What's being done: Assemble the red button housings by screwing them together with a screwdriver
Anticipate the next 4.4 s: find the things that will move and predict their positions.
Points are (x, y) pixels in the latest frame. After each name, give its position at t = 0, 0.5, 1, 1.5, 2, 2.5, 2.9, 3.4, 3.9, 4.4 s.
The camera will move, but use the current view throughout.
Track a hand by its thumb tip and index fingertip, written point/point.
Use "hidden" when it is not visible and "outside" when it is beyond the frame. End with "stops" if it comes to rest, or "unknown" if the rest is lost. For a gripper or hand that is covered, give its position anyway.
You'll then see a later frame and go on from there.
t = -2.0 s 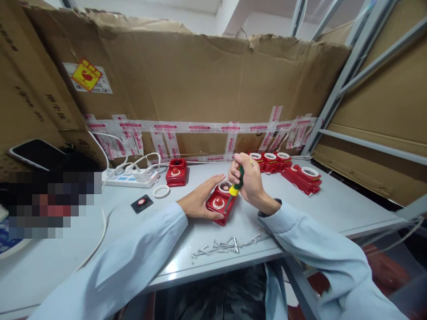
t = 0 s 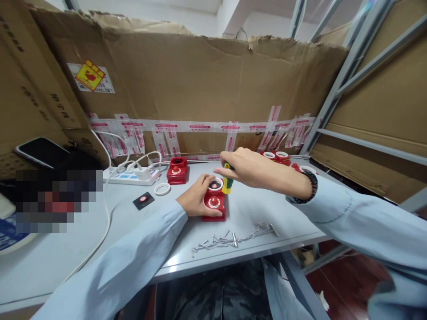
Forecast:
green and yellow screwdriver: (228, 182) (229, 181) (229, 181) (231, 181) (225, 181) (232, 180) (229, 180) (233, 164) (241, 172) (230, 185)
left hand: (222, 215)/(222, 178) (221, 216)/(221, 177) (221, 216)/(221, 177) (221, 216)/(221, 178) (221, 215)/(221, 178) (221, 215)/(221, 178) (221, 216)/(221, 179) (221, 215)/(219, 175) (225, 206)/(224, 205) (227, 201)/(225, 203)
right hand: (219, 173)/(224, 169) (224, 180)/(219, 174) (226, 181)/(223, 176) (227, 182)/(218, 172) (224, 182)/(218, 176) (230, 181)/(215, 165) (226, 183)/(216, 168) (234, 172)/(225, 149) (239, 174)/(233, 166) (226, 190)/(219, 187)

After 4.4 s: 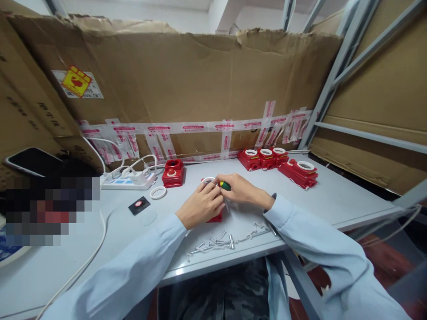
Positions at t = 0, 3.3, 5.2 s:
green and yellow screwdriver: (225, 186) (207, 189) (207, 188)
left hand: (223, 202)/(221, 204) (215, 219)/(212, 181) (215, 219)/(213, 181)
right hand: (221, 191)/(214, 188) (200, 189)/(195, 181) (206, 192)/(192, 182)

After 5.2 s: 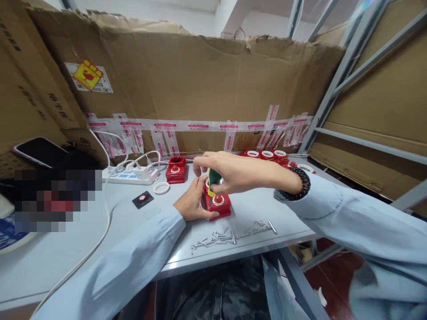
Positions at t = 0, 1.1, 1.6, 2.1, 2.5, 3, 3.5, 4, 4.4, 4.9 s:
green and yellow screwdriver: (213, 184) (214, 184) (212, 182) (211, 181) (211, 179) (237, 154) (235, 183) (231, 187) (232, 184) (235, 183)
right hand: (211, 187)/(199, 177) (212, 184)/(197, 168) (207, 179)/(199, 169) (212, 184)/(194, 168) (215, 181)/(203, 170) (238, 144)/(240, 132) (223, 187)/(220, 176) (221, 192)/(216, 179) (221, 188)/(219, 174) (223, 181)/(223, 187)

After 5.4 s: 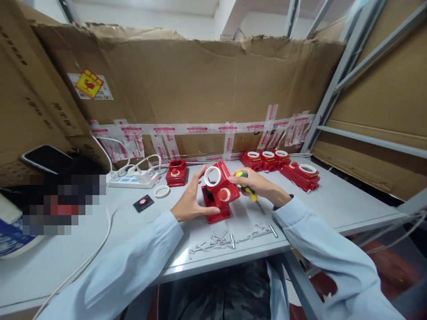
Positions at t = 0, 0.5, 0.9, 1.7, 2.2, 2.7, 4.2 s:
green and yellow screwdriver: (249, 191) (260, 181) (259, 182) (258, 182) (258, 183) (240, 183) (241, 191)
red housing cover: (221, 185) (234, 168) (233, 171) (233, 173) (233, 175) (219, 185) (215, 193)
white plastic ring: (213, 176) (230, 156) (228, 161) (226, 165) (225, 166) (210, 180) (204, 194)
black square plate with red dot: (212, 185) (210, 187) (149, 185) (144, 200) (146, 206) (145, 203) (145, 203)
left hand: (218, 209)/(207, 166) (216, 189)/(218, 181) (163, 185)/(161, 181) (149, 198)/(148, 198) (153, 214)/(159, 210) (214, 188)/(213, 168) unknown
right hand: (229, 178)/(235, 183) (243, 164)/(250, 169) (241, 167)/(247, 171) (239, 169)/(246, 172) (239, 171)/(245, 173) (224, 189)/(233, 190) (228, 188)/(212, 185)

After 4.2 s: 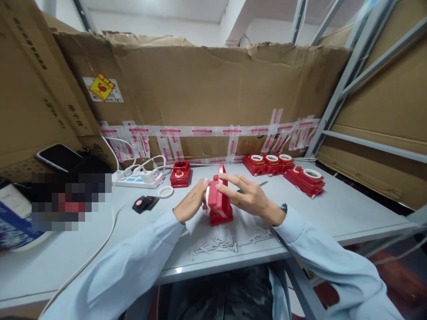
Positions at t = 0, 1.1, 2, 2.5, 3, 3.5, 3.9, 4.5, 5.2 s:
green and yellow screwdriver: (244, 195) (241, 191) (241, 194) (240, 191) (242, 189) (241, 189) (242, 188) (243, 185) (233, 192)
red housing cover: (218, 196) (224, 192) (217, 197) (222, 193) (226, 189) (225, 190) (229, 186) (216, 190) (218, 200)
white plastic ring: (207, 196) (215, 190) (206, 200) (214, 190) (175, 186) (164, 193) stops
right hand: (231, 191)/(216, 188) (226, 198)/(225, 173) (231, 194)/(215, 191) (228, 193)/(223, 174) (230, 189)/(226, 172) (230, 192)/(225, 173) (227, 196)/(227, 169) (229, 198)/(227, 168) (228, 191)/(220, 188)

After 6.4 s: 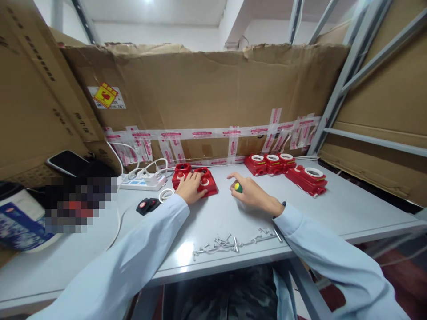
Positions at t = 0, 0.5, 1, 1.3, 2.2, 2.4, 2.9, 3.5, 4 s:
green and yellow screwdriver: (238, 188) (262, 167) (315, 173) (283, 179) (251, 181) (251, 188) (248, 201) stops
red housing cover: (204, 180) (197, 171) stops
red housing base plate: (206, 187) (200, 179) stops
red button housing with white ring: (307, 180) (307, 180) (304, 181) (272, 188) (208, 203) stops
left hand: (205, 189)/(204, 175) (202, 187)/(199, 171) (198, 189)/(197, 177) (203, 196)/(203, 183) (210, 216)/(214, 187) stops
right hand: (235, 191)/(227, 178) (257, 171)/(258, 164) (303, 179)/(312, 172) (275, 190)/(276, 176) (249, 166)/(255, 174) (254, 186)/(253, 186) (262, 204)/(251, 200) stops

